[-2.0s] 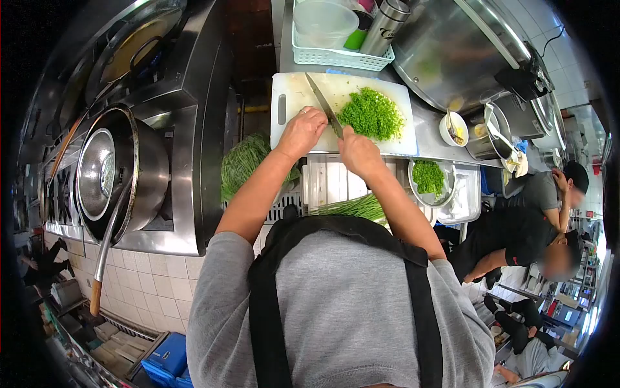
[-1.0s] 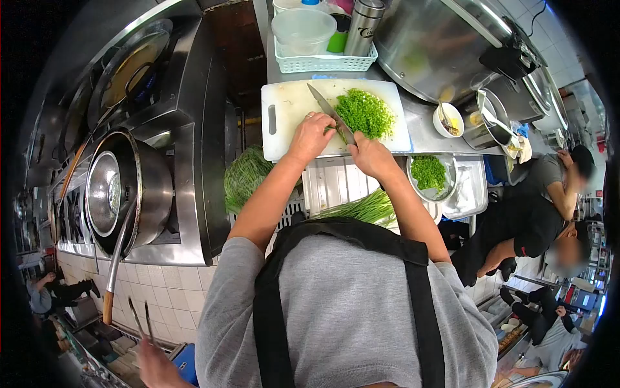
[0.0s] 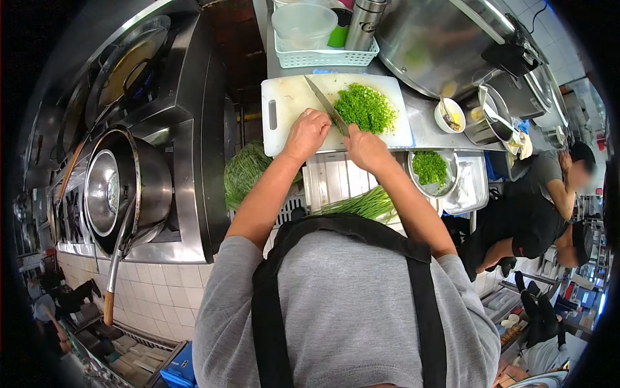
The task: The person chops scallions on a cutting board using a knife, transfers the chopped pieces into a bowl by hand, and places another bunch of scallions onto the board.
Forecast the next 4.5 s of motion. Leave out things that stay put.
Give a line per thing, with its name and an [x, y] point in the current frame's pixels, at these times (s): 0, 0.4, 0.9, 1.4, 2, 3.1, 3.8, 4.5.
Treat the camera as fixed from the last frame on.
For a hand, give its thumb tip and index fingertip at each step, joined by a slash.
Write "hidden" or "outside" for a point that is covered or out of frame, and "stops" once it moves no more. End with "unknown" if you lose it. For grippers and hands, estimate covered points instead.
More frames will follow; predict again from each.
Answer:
small bunch of short scallion stalks: [329, 122] [329, 123] [308, 128] [304, 129] [327, 122] [325, 125] [318, 125] [317, 127]
left hand: [326, 126]/[326, 126] [327, 125]/[326, 125] [310, 131]/[310, 125] [300, 134]/[298, 125] [322, 126]/[321, 124] stops

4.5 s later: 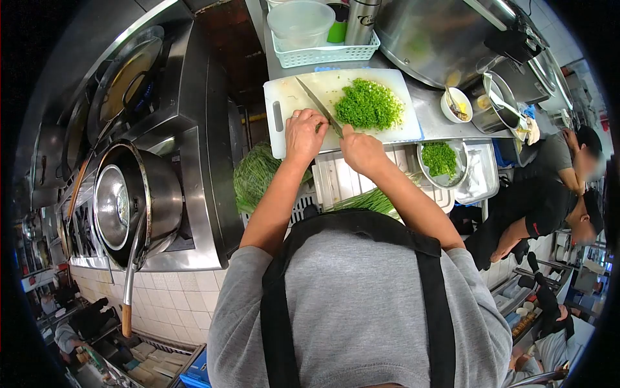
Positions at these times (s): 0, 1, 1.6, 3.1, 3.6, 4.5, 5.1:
small bunch of short scallion stalks: [324, 126] [312, 128] [303, 124] [305, 124] [312, 123] [325, 125] [325, 125]
left hand: [325, 126]/[325, 123] [311, 134]/[307, 126] [295, 122]/[293, 120] [256, 85]/[253, 85] [308, 127]/[306, 124] [325, 127]/[324, 126] [326, 126]/[325, 125]

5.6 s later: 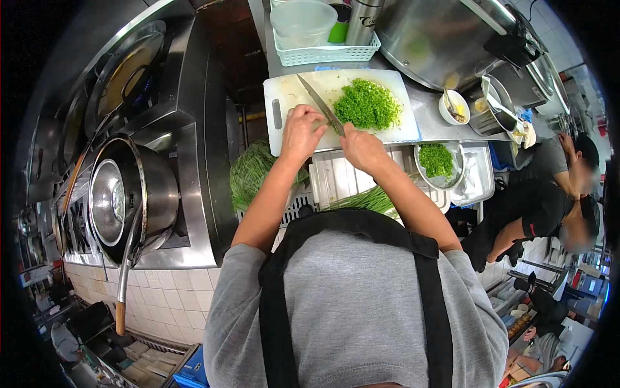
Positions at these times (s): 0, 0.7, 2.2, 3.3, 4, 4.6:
black-handled kitchen knife: [328, 113] [330, 114] [325, 113] [342, 110] [342, 111] [352, 115]
left hand: [322, 128]/[320, 121] [318, 129]/[318, 126] [320, 126]/[319, 123] [324, 160]/[329, 146] [300, 112]/[288, 92] [349, 127]/[363, 101]
right hand: [343, 139]/[350, 137] [348, 139]/[354, 138] [340, 140]/[347, 138] [355, 138]/[363, 135] [354, 138]/[363, 136] [364, 132]/[374, 122]

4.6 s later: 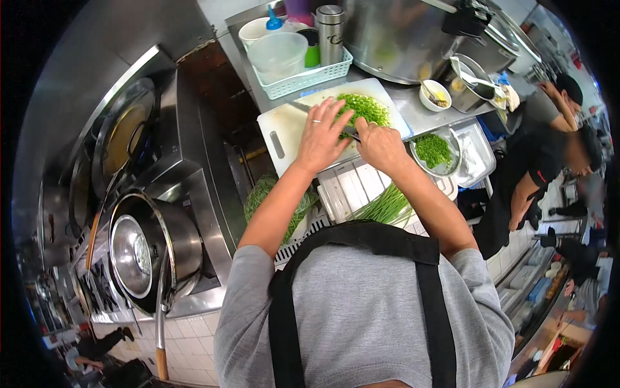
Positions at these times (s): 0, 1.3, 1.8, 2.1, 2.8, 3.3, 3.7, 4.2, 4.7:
black-handled kitchen knife: [344, 129] [420, 121] [409, 112] [413, 112] stops
paper-lined metal bowl of chopped scallions: [436, 152] [436, 152] [436, 152] [436, 152] [436, 152] [436, 152] [440, 151] [404, 177] [359, 191]
left hand: [344, 140]/[350, 113] [334, 99]/[333, 98] [317, 114]/[315, 115] [321, 124]/[319, 121] [271, 106]/[266, 105] [221, 111]/[222, 106] [309, 158]/[303, 154] [374, 191]/[371, 189] [342, 205]/[340, 203]
right hand: [359, 141]/[366, 130] [437, 140]/[445, 131] [424, 125]/[430, 116] [435, 127]/[438, 118] [448, 166]/[450, 163] [457, 171]/[456, 174] [451, 165]/[448, 166] [423, 175]/[418, 174] [380, 162]/[375, 155]

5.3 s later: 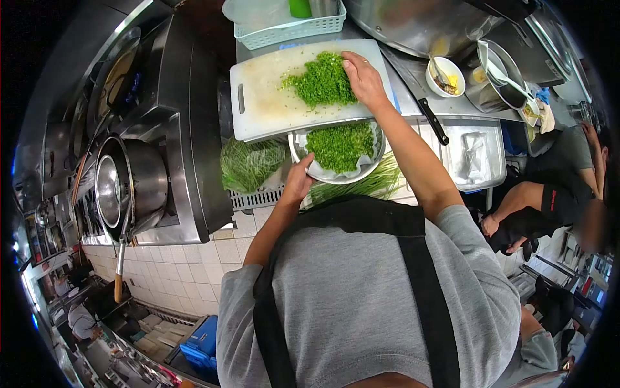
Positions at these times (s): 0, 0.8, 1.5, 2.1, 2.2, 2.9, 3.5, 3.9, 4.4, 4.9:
paper-lined metal bowl of chopped scallions: [337, 148] [334, 151] [327, 145] [326, 149] [327, 149] [323, 154] [329, 163] [326, 160] [316, 166] [323, 160]
pile of chopped scallions: [325, 81] [316, 86] [311, 90] [304, 93] [309, 91] [312, 150] hidden hidden hidden hidden
left hand: [309, 154]/[315, 155] [311, 163]/[316, 163] [306, 159]/[312, 157] [305, 164]/[308, 163] [305, 165]/[307, 164] [304, 167]/[308, 164] [309, 184]/[311, 177] [314, 188]/[314, 180] [312, 183]/[314, 180] [312, 177]/[315, 177]
right hand: [347, 62]/[347, 55] [339, 89]/[334, 85] [318, 80]/[320, 80] [308, 84]/[307, 82] [306, 61]/[305, 60] [297, 132]/[297, 129] [326, 178]/[312, 164] [339, 179]/[329, 162] [320, 166]/[318, 166] [353, 138]/[350, 128]

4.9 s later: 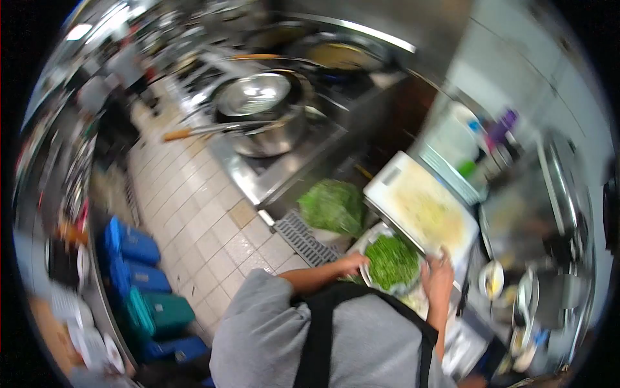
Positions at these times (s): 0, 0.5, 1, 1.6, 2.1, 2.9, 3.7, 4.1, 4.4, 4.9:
black-handled kitchen knife: [467, 281] [472, 269] [467, 262] [428, 263] [464, 231] [437, 212] [420, 255] [432, 295] [445, 331] [431, 346]
paper-lined metal bowl of chopped scallions: [390, 261] [388, 257] [387, 256] [383, 255] [382, 255] [381, 256] [385, 262] [414, 284] [422, 285] [436, 291]
left hand: [367, 263]/[366, 265] [363, 256]/[366, 257] [363, 255]/[364, 255] [360, 253]/[361, 253] [358, 250]/[357, 250] [357, 250]/[358, 248] [364, 255]/[364, 256] [392, 276]/[393, 277] [406, 276]/[405, 278] [421, 283]/[415, 278]
right hand: [427, 266]/[430, 260] [465, 291]/[473, 286] [467, 285]/[473, 276] [443, 285]/[446, 270] [467, 253]/[473, 242] [453, 232]/[454, 217] [439, 280]/[442, 271] [439, 322]/[440, 306] [445, 360]/[449, 345] [416, 359]/[429, 350]

